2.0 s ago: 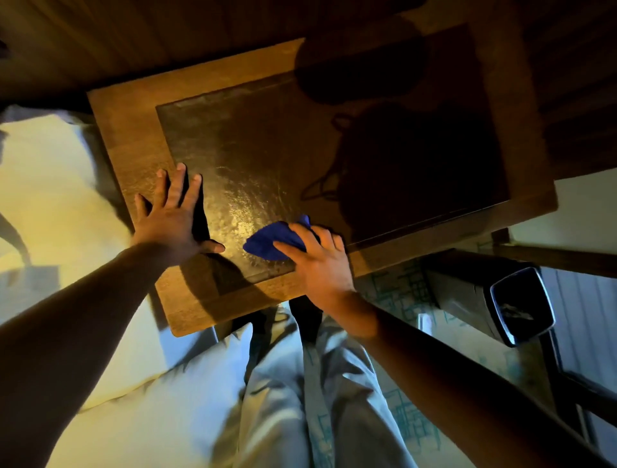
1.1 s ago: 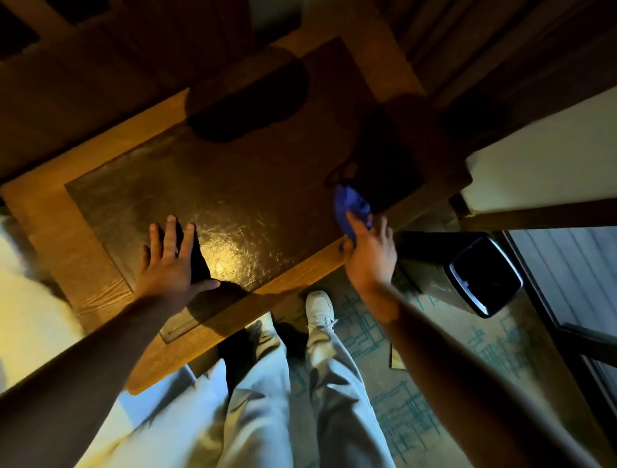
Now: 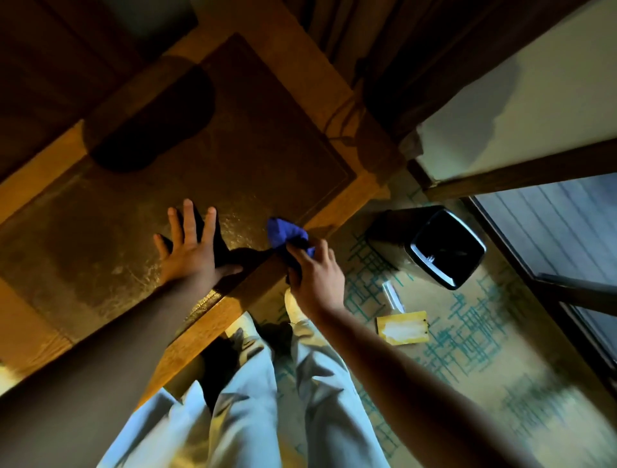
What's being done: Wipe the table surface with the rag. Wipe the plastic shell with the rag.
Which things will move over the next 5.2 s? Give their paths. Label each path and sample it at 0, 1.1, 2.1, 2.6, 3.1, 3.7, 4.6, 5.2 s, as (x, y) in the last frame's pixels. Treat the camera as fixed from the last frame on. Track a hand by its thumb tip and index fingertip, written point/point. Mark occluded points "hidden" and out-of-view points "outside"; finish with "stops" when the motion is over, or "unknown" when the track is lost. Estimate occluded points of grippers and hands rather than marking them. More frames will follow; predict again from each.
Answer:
blue rag: (288, 236) (270, 301) (307, 309) (442, 319) (427, 392) (428, 361) (450, 352) (416, 355)
left hand: (241, 266)/(207, 208) (259, 294)/(262, 290) (253, 306)/(255, 289) (331, 250)/(358, 218) (320, 253)/(358, 217) (311, 260)/(362, 221) (410, 309)/(434, 299) (394, 296)/(395, 290)
right hand: (292, 271)/(292, 243) (292, 298)/(302, 272) (324, 309)/(329, 303) (448, 324)/(446, 320) (424, 396)/(433, 392) (428, 367)/(433, 359) (447, 358)/(450, 354) (415, 357)/(417, 355)

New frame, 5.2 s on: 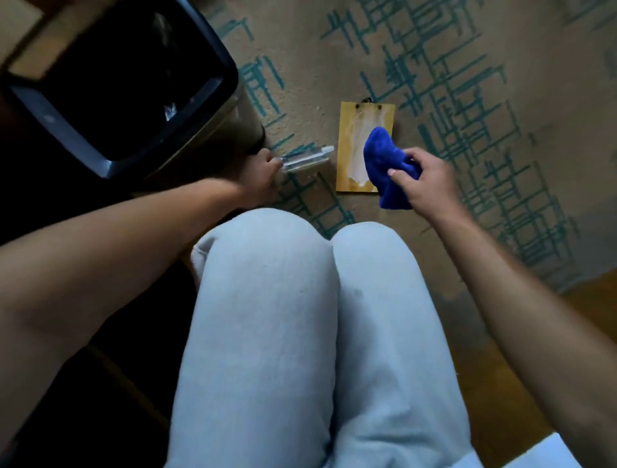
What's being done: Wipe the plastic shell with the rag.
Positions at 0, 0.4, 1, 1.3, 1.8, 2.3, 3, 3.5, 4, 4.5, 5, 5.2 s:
blue rag: (389, 167) (369, 172) (403, 177) (444, 168) (576, 188) outside outside outside outside (588, 71) outside (608, 26)
clear plastic no-smoking sign: (306, 159) (309, 160) (347, 155) (453, 116) outside outside outside outside outside outside outside outside
left hand: (276, 181)/(271, 171) (290, 165)/(279, 154) (330, 157)/(326, 165) (425, 127)/(398, 132) outside/(603, 110) outside outside outside outside outside outside outside
right hand: (391, 172)/(391, 164) (374, 179)/(375, 172) (409, 170)/(408, 166) (480, 114)/(449, 121) outside outside outside unknown

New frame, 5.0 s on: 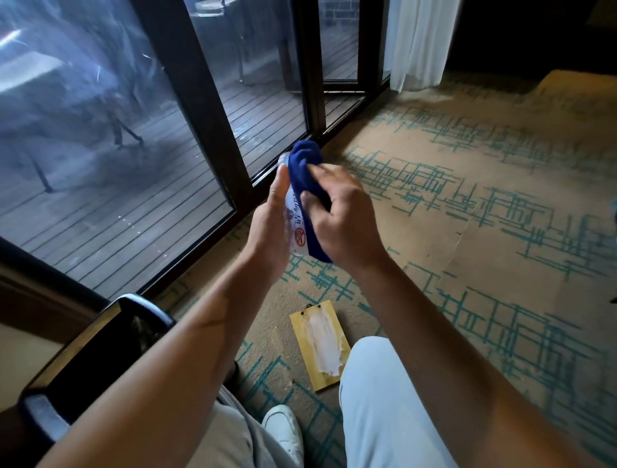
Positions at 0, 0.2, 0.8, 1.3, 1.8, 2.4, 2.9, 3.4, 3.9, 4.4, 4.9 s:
blue rag: (308, 193) (293, 228) (328, 212) (315, 258) (332, 280) (337, 285) (361, 279) (355, 267) (372, 200) (326, 202) (337, 228)
clear plastic no-smoking sign: (295, 206) (276, 192) (294, 201) (301, 199) (293, 206) (308, 213) (333, 208) (329, 204) (326, 205) (309, 195) (324, 183)
left hand: (288, 168)/(317, 179) (264, 165)/(298, 177) (278, 170)/(318, 178) (296, 172)/(315, 194) (283, 177)/(306, 192) (296, 184)/(313, 204) (301, 191)/(322, 213) (307, 186)/(316, 217) (302, 186)/(314, 216) (307, 187)/(308, 212) (303, 182)/(306, 207)
right hand: (304, 194)/(306, 168) (287, 226)/(288, 198) (331, 194)/(329, 171) (317, 248)/(316, 220) (340, 257)/(335, 237) (319, 244)/(327, 246) (357, 241)/(353, 231) (350, 233)/(346, 231) (365, 167)/(361, 164) (317, 159)/(313, 166) (323, 185)/(319, 192)

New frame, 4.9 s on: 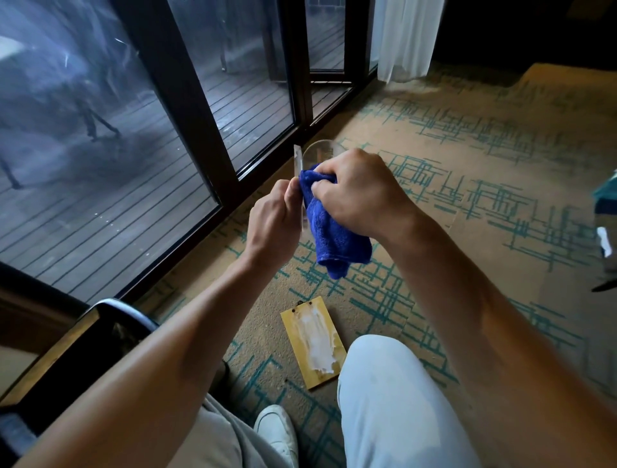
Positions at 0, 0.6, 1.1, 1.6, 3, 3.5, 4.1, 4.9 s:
blue rag: (332, 227) (345, 280) (366, 247) (334, 240) (336, 236) (338, 255) (340, 217) (330, 238)
clear plastic no-smoking sign: (316, 178) (292, 175) (321, 213) (302, 173) (292, 184) (273, 171) (280, 185) (282, 191)
left hand: (294, 178)/(298, 204) (263, 162)/(287, 191) (298, 192)/(319, 217) (339, 205)/(311, 185) (309, 175)/(289, 171) (272, 149)/(270, 162) (261, 152)/(295, 168) (253, 148)/(293, 157)
right hand: (316, 180)/(311, 188) (335, 241)/(321, 238) (344, 182)/(355, 208) (336, 194)/(320, 209) (317, 200)/(315, 189) (322, 229)/(321, 218) (328, 175)/(319, 176) (319, 187)/(307, 202)

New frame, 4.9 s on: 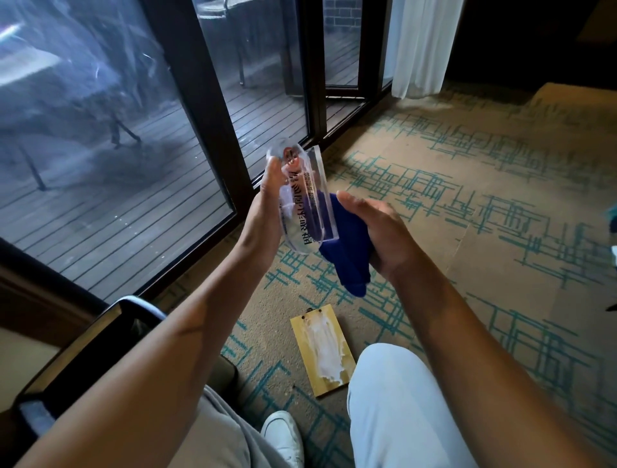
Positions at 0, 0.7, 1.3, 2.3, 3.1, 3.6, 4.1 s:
blue rag: (347, 243) (349, 183) (352, 187) (383, 229) (348, 280) (347, 294) (335, 290)
clear plastic no-smoking sign: (305, 198) (313, 198) (311, 207) (325, 215) (321, 200) (309, 188) (306, 182)
left hand: (281, 158)/(316, 166) (285, 173)/(305, 201) (294, 182)/(317, 209) (315, 188)/(331, 220) (308, 184)/(323, 206) (280, 171)/(314, 189) (270, 159)/(290, 182)
right hand: (338, 195)/(327, 209) (351, 163)/(344, 137) (353, 172)/(347, 149) (370, 184)/(359, 187) (333, 240)/(322, 238) (336, 251)/(328, 249) (332, 253)/(316, 247)

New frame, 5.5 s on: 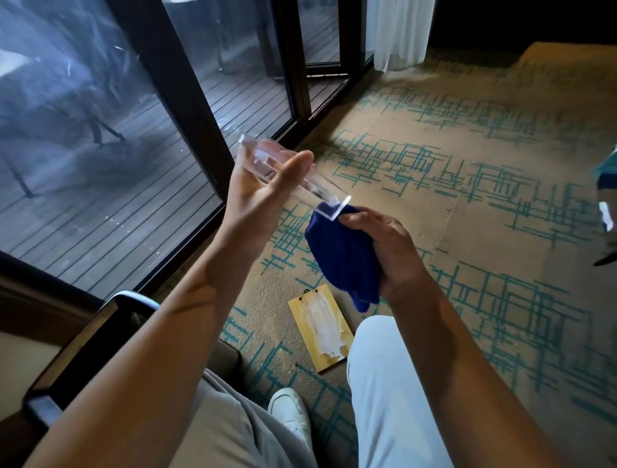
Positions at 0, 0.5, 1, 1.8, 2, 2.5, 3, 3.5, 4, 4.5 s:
blue rag: (344, 255) (350, 258) (349, 235) (368, 173) (361, 173) (342, 230) (362, 201) (346, 213) (359, 200) (365, 244)
clear plastic no-smoking sign: (294, 177) (282, 182) (324, 171) (331, 197) (333, 200) (299, 182) (316, 178) (314, 173) (316, 186) (307, 194)
left hand: (311, 162)/(287, 162) (295, 153)/(297, 157) (298, 163)/(313, 191) (317, 170)/(314, 198) (315, 175)/(314, 198) (279, 158)/(289, 183) (290, 157)/(301, 183) (287, 156)/(320, 174) (294, 164)/(317, 192) (284, 167)/(312, 196)
right hand: (341, 221)/(333, 211) (346, 191)/(324, 223) (349, 183)/(345, 195) (370, 137)/(357, 123) (350, 155)/(342, 139) (330, 224)/(326, 206) (365, 154)/(357, 147) (344, 165)/(329, 167) (361, 159)/(346, 157) (361, 199)/(346, 198)

